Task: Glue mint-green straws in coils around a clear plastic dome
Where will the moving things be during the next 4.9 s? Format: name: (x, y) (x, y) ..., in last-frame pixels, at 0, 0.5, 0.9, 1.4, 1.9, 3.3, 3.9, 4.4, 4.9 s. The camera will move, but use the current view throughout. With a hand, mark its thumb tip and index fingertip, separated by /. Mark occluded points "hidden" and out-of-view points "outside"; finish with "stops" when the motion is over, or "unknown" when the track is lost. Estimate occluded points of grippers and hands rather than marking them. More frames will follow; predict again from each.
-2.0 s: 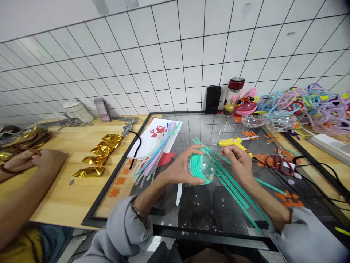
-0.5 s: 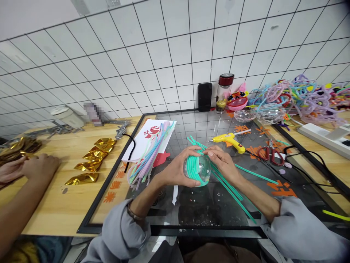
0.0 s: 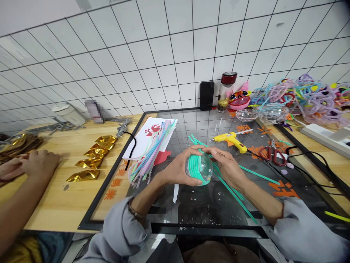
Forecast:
clear plastic dome with mint-green coils: (199, 167) (199, 167) (197, 163) (197, 163) (196, 164) (197, 167) (196, 160) (193, 156) (190, 158)
left hand: (202, 187)/(203, 158) (204, 187)/(204, 158) (202, 176)/(198, 151) (201, 175)/(198, 151) (201, 177)/(198, 152) (203, 180)/(202, 157) (199, 166)/(195, 147) (187, 154)/(191, 143) (179, 148)/(186, 151)
right hand: (211, 150)/(203, 152) (211, 149)/(205, 153) (212, 147)/(207, 150) (212, 148)/(207, 150) (210, 152)/(207, 151) (203, 171)/(196, 165) (207, 161)/(213, 138) (200, 166)/(202, 145) (206, 160)/(204, 153)

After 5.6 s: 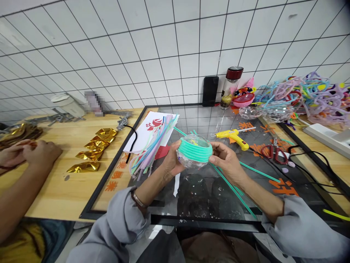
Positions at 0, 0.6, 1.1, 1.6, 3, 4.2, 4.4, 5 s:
clear plastic dome with mint-green coils: (195, 152) (198, 152) (194, 152) (197, 159) (199, 165) stops
left hand: (184, 141)/(190, 143) (197, 151)/(190, 141) (182, 138)/(193, 141) (199, 164)/(197, 144) (202, 178)/(210, 154) (202, 174)/(208, 151) (202, 173)/(205, 147) (202, 172)/(208, 148)
right hand: (208, 158)/(206, 147) (201, 162)/(204, 141) (210, 154)/(207, 143) stops

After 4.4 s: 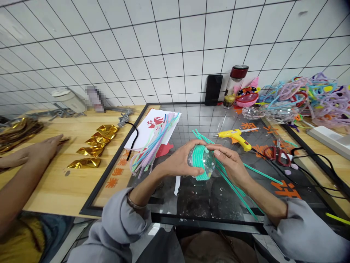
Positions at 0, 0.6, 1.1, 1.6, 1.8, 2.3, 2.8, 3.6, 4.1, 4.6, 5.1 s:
left hand: (204, 173)/(207, 147) (204, 172)/(211, 148) (206, 176)/(212, 150) (207, 177)/(210, 150) (207, 176)/(211, 150) (205, 170)/(206, 147) (205, 166)/(203, 143) stops
right hand: (214, 152)/(208, 148) (213, 152)/(207, 148) (215, 149)/(207, 147) (215, 150)/(208, 146) (214, 150)/(207, 147) (244, 131)/(238, 138) (229, 138)/(237, 138) (226, 143)/(233, 135) (225, 143)/(234, 137) stops

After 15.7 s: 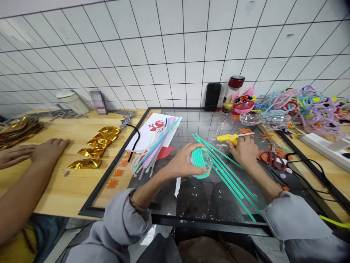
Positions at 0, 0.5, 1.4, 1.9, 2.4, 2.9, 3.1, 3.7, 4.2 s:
left hand: (205, 172)/(205, 149) (206, 174)/(207, 149) (206, 173)/(207, 150) (205, 173)/(206, 149) (206, 174)/(206, 150) (205, 182)/(206, 150) (204, 186)/(207, 151) (205, 180)/(206, 151) (207, 178)/(205, 154)
right hand: (229, 141)/(236, 142) (208, 156)/(202, 150) (210, 159)/(206, 159) (209, 162)/(204, 161) (208, 163)/(203, 162) (208, 164)/(202, 162) (207, 165)/(203, 165) (207, 164)/(202, 163) (207, 162)/(203, 162)

